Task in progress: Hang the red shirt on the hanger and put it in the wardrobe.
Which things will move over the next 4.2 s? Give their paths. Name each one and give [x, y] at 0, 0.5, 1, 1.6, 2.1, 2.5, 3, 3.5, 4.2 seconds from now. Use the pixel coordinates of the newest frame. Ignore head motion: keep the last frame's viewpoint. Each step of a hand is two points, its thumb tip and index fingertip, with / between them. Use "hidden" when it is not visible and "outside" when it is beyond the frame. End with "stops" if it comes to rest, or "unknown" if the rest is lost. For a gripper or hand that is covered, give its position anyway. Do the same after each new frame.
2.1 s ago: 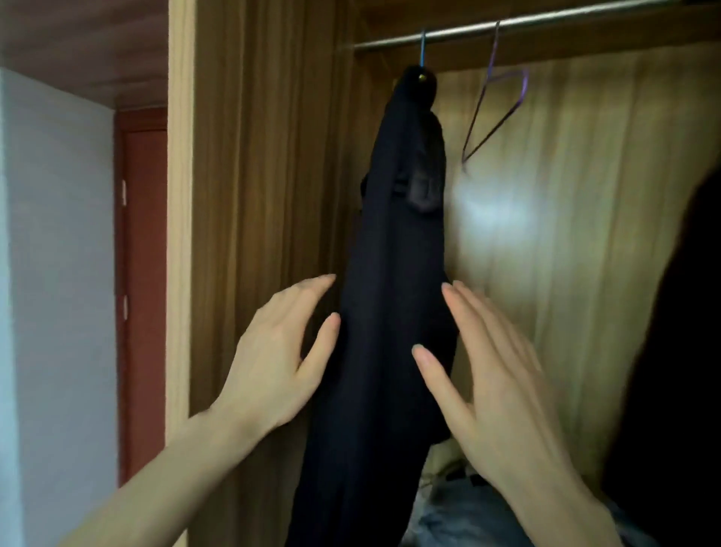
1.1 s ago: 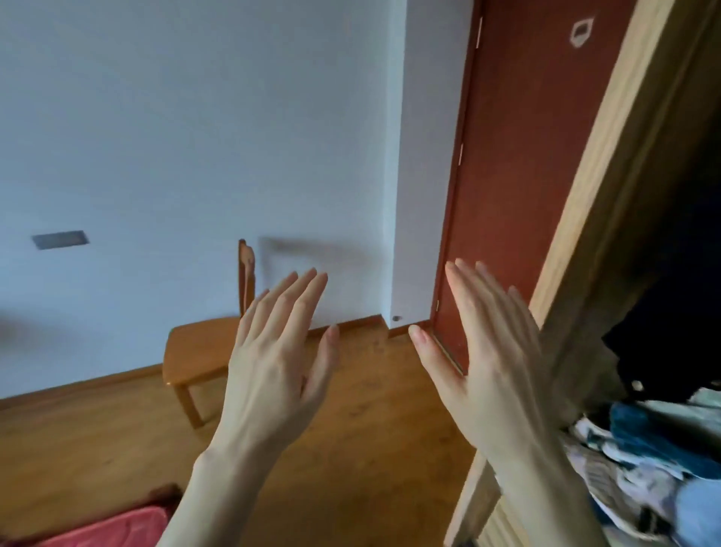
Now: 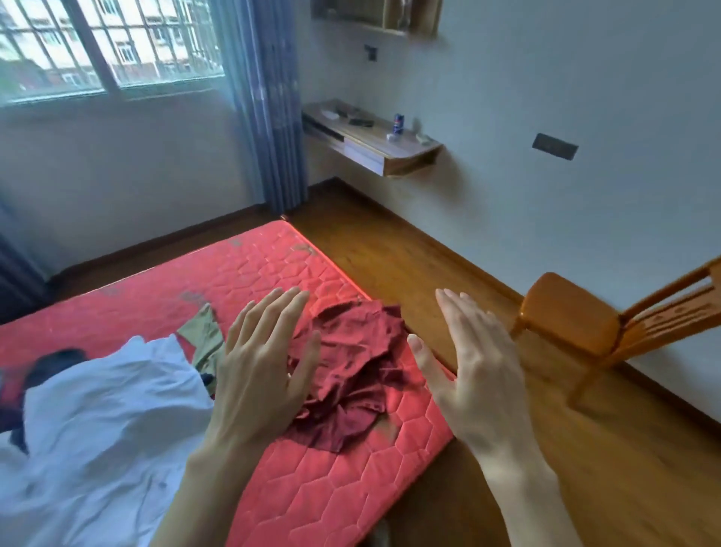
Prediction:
dark red shirt: [347, 370] [347, 370] [347, 370] [347, 370] [347, 370] [336, 360] [342, 322] [355, 283] [328, 253]
left hand: [313, 331]/[304, 294] [253, 319]/[243, 299] [277, 361]/[272, 347] [315, 423]/[314, 413] [337, 445]/[331, 430] [330, 434]/[328, 438] [331, 379]/[319, 377] [314, 257]/[315, 258] [313, 207]/[297, 210]
right hand: [413, 340]/[440, 293] [331, 301]/[342, 269] [339, 334]/[345, 314] [365, 421]/[359, 400] [364, 416]/[362, 408] [368, 409]/[366, 410] [373, 347]/[377, 353] [369, 228]/[382, 242] [335, 163]/[328, 170]

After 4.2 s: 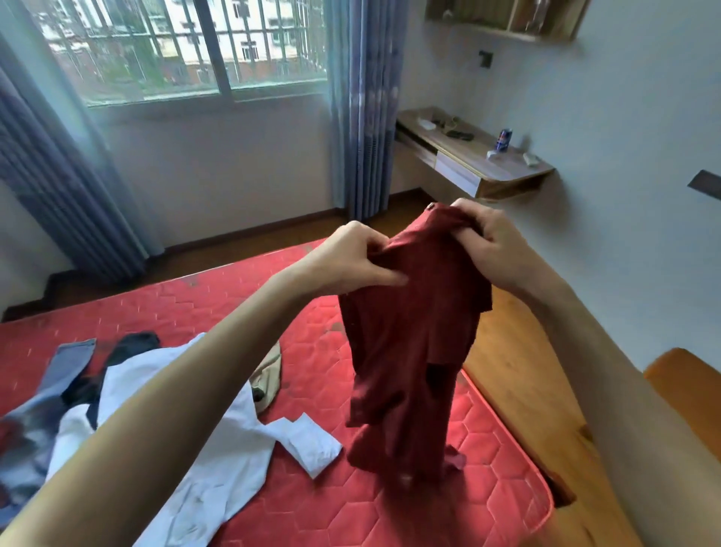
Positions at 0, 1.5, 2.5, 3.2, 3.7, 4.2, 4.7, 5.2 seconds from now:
dark red shirt: [415, 338] [451, 340] [394, 361] [418, 347] [390, 359] [398, 328] [417, 355] [431, 381]
left hand: [406, 280]/[384, 278] [436, 307]/[435, 304] [418, 233]/[418, 238] [375, 254]/[387, 285] [390, 211]/[407, 231] [375, 212]/[393, 218] [332, 212]/[331, 256] [408, 278]/[405, 283]
right hand: [445, 226]/[435, 236] [478, 175]/[463, 176] [442, 266]/[428, 273] [456, 227]/[441, 234] [389, 298]/[418, 294] [432, 253]/[429, 275] [413, 241]/[412, 257] [417, 286]/[417, 277]

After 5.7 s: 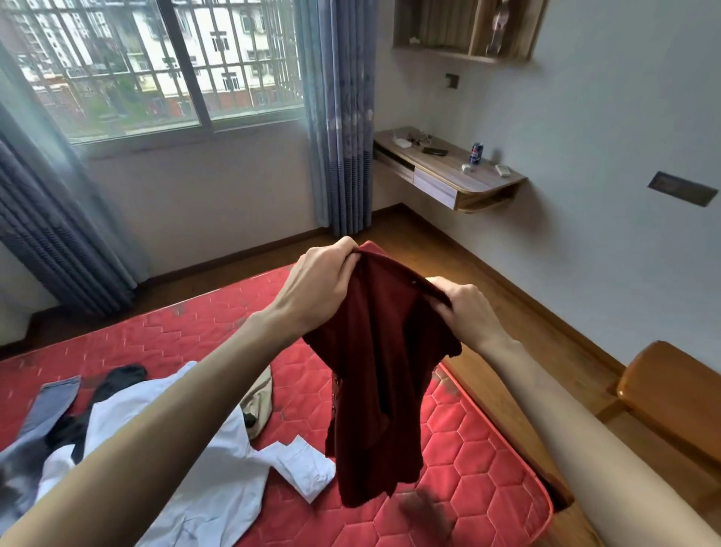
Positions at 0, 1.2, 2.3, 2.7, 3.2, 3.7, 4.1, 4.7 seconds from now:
dark red shirt: [381, 367] [380, 348] outside hidden hidden hidden hidden hidden
left hand: [357, 251]/[353, 263] [322, 274]/[307, 292] outside unknown
right hand: [424, 294]/[418, 284] [468, 266]/[469, 273] unknown

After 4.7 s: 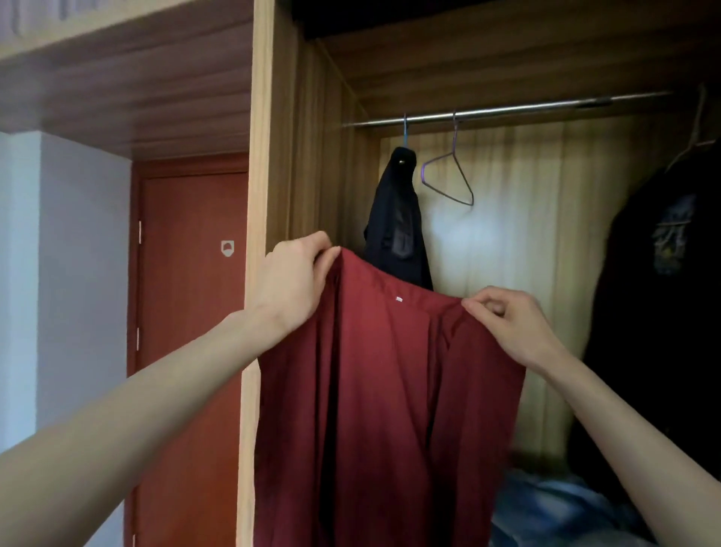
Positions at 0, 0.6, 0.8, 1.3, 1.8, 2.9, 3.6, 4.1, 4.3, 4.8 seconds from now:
dark red shirt: [383, 412] [394, 347] [394, 339] [381, 330] [377, 333] [310, 495] outside outside outside outside
purple hanger: [448, 175] [448, 175] [447, 173] [455, 151] [451, 170] [481, 401] outside outside outside outside
left hand: [337, 246]/[327, 267] [414, 227]/[396, 238] [416, 234]/[398, 245] [411, 239]/[392, 250] [411, 257]/[392, 267] [331, 341]/[308, 359] [200, 426]/[159, 449] [177, 477]/[134, 507] [167, 531]/outside [182, 530]/[192, 508]
right hand: [464, 301]/[466, 313] [462, 228]/[459, 231] [462, 146]/[459, 171] [440, 171]/[439, 165] [476, 167]/[465, 174] [492, 384]/[484, 413] [326, 520]/outside [219, 527]/outside [208, 535]/outside [227, 521]/outside

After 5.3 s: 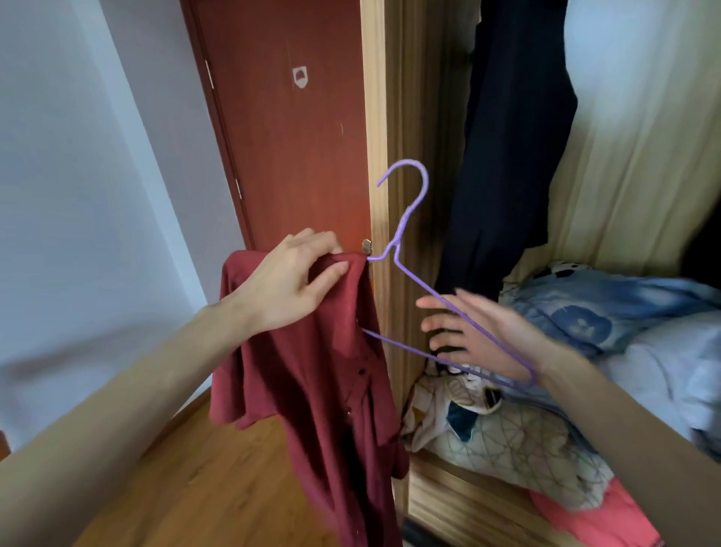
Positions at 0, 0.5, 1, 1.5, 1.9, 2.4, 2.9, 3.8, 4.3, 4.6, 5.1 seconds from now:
dark red shirt: [321, 383] [323, 396] [319, 402] [345, 393] [357, 381] [388, 376] [457, 368] [701, 312] outside outside outside
purple hanger: [385, 299] [367, 266] [303, 302] [334, 316] [360, 273] [385, 260] [461, 233] outside outside outside outside
left hand: [344, 262]/[334, 267] [322, 240]/[314, 255] [261, 274]/[268, 271] [290, 297]/[302, 290] [313, 267]/[322, 262] [345, 251]/[350, 250] [413, 219]/[398, 229] [711, 155]/[685, 163] outside outside outside
right hand: [453, 290]/[417, 308] [374, 351]/[365, 331] [449, 291]/[450, 304] [469, 210]/[477, 231] [429, 295]/[427, 306] [440, 247]/[449, 254] [518, 228]/[523, 229] outside outside outside outside

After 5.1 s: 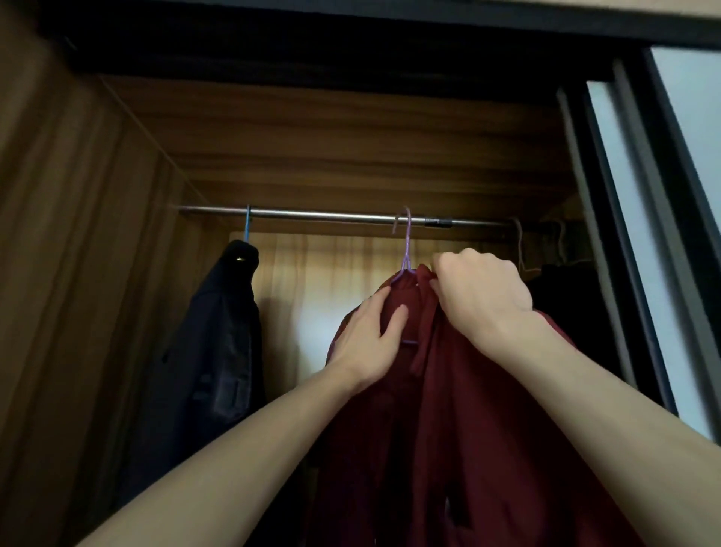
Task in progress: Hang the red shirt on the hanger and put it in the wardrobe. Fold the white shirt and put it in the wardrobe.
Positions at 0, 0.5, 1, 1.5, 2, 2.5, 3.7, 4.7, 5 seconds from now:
dark red shirt: [439, 429] [426, 355] [409, 364] [397, 396] [404, 459] [404, 459] hidden hidden hidden
purple hanger: [406, 293] [376, 240] [360, 266] [360, 272] [362, 288] hidden hidden hidden hidden
left hand: [401, 305]/[389, 282] [379, 264]/[371, 248] [358, 276]/[357, 267] [352, 308]/[348, 295] [280, 538]/[278, 478] outside unknown
right hand: [447, 275]/[444, 273] [409, 225]/[403, 223] [386, 248]/[387, 243] [366, 279]/[371, 261] [351, 536]/[375, 468] outside unknown

